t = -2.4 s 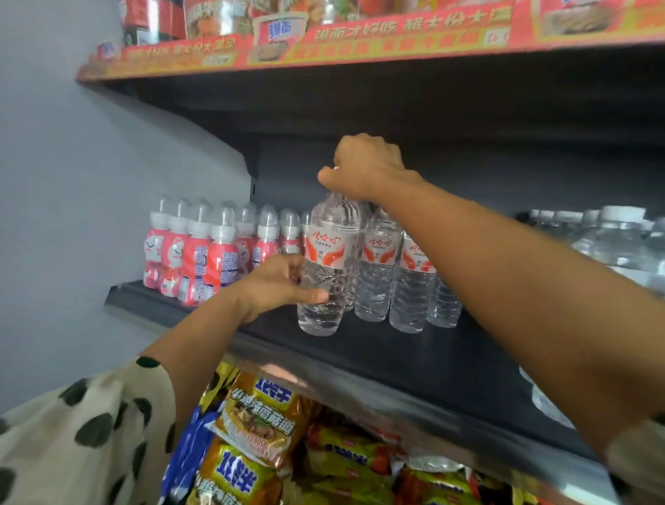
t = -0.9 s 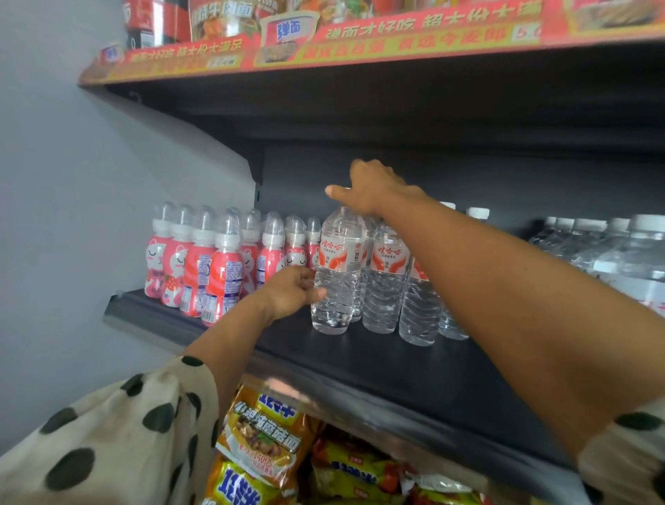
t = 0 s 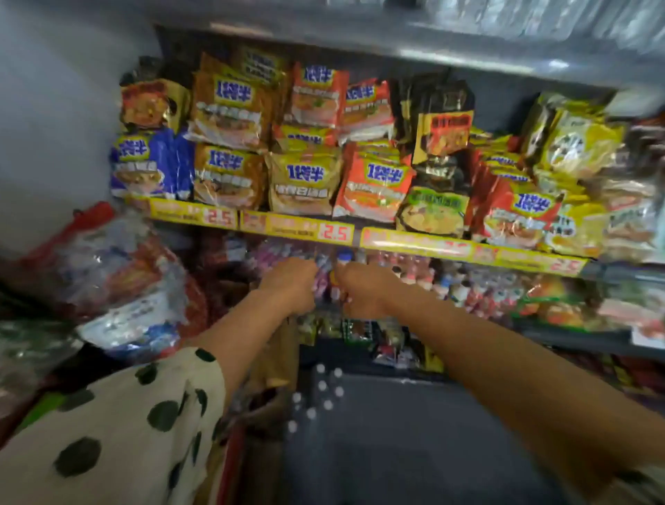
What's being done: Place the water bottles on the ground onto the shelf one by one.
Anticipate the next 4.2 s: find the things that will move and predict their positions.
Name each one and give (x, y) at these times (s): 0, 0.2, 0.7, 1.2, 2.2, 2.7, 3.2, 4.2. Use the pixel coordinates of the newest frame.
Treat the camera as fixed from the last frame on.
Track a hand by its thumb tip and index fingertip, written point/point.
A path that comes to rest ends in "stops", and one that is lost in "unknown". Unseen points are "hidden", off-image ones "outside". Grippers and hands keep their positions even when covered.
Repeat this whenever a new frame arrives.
clear water bottle with red and white label: (327, 410) (327, 410) (327, 410) (331, 408) (437, 142) outside outside outside
left hand: (315, 295)/(309, 285) (328, 360)/(327, 348) (328, 420)/(326, 405) (322, 422)/(322, 408) (439, 213)/(406, 153) (417, 2)/outside outside outside
right hand: (341, 303)/(337, 276) (353, 367)/(350, 340) (334, 417)/(332, 397) (332, 414)/(327, 399) (427, 35)/(478, 36) outside outside outside

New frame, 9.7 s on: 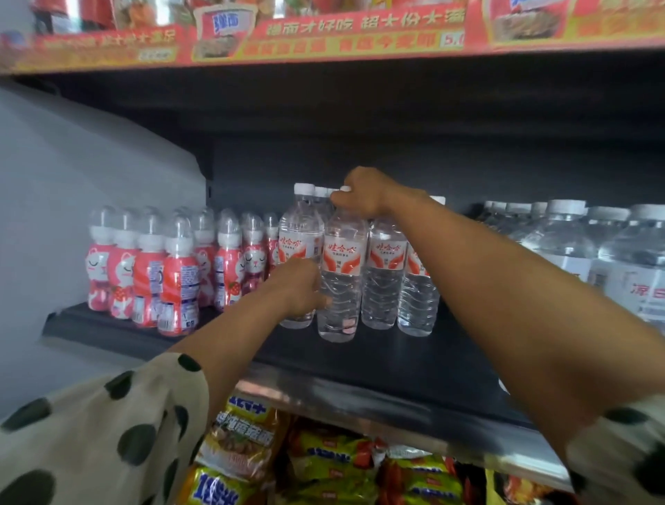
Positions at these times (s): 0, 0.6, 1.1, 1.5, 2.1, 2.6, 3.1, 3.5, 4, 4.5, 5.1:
clear water bottle with red and white label: (342, 267) (341, 265) (341, 247) stops
clear water bottle with red and white label: outside outside outside outside outside outside outside outside hidden hidden (399, 269)
left hand: (327, 301)/(308, 300) (320, 299)/(309, 296) (299, 383)/(284, 371) outside outside outside outside outside unknown
right hand: (332, 195)/(348, 199) (330, 198)/(347, 189) (368, 361)/(388, 304) outside outside outside outside outside unknown

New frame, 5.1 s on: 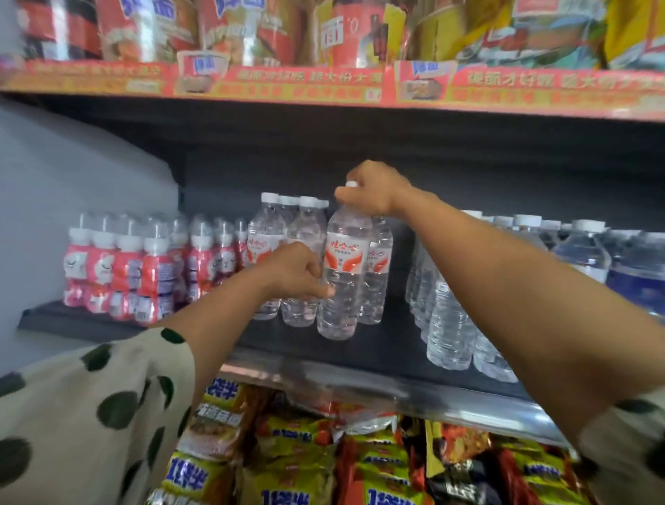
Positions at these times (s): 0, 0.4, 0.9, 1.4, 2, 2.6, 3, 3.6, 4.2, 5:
left hand: (335, 294)/(316, 289) (331, 301)/(312, 300) (335, 298)/(318, 290) (310, 299)/(303, 294) outside outside outside outside outside outside
right hand: (339, 192)/(359, 202) (334, 209)/(349, 219) (328, 211)/(343, 217) (348, 226)/(364, 197) outside outside outside outside outside (442, 467)/(507, 483)

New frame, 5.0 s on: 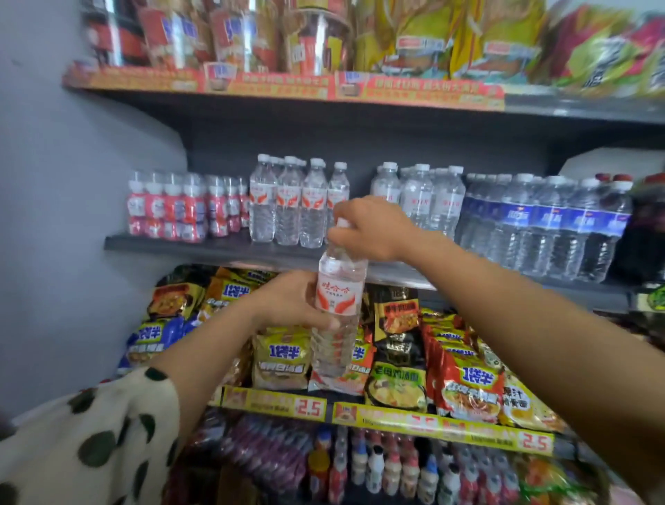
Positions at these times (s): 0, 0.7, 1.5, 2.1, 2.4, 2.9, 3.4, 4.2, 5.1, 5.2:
clear water bottle with red and white label: (338, 299) (334, 202) (337, 208) stops
left hand: (339, 330)/(343, 299) (322, 227)/(315, 219) (329, 221)/(317, 216) (316, 222)/(309, 216) (316, 261)/(310, 250) (318, 410)/(314, 390) outside outside outside outside
right hand: (329, 228)/(348, 232) (324, 145)/(338, 154) (329, 164)/(334, 170) (336, 166)/(348, 141) (334, 248)/(339, 231) (340, 410)/(344, 378) outside outside outside outside

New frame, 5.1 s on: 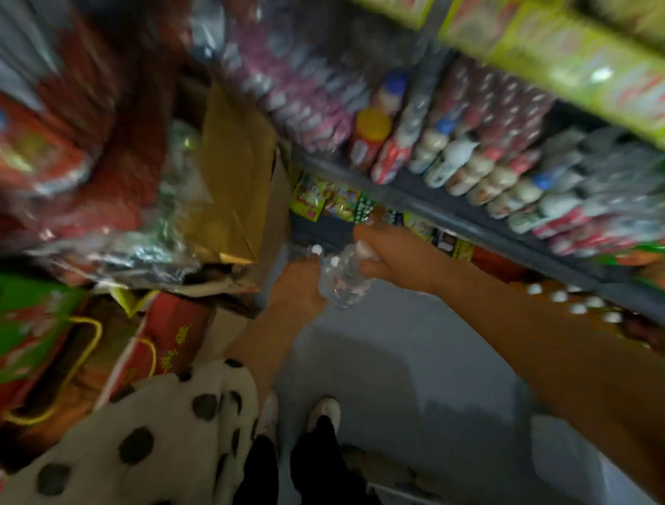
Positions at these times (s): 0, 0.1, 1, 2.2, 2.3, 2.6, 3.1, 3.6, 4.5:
clear water bottle with red and white label: (346, 277) (381, 256) hidden hidden hidden hidden hidden hidden hidden
left hand: (324, 293)/(316, 265) (346, 278)/(338, 241) unknown
right hand: (361, 267)/(365, 250) (395, 241)/(395, 217) unknown

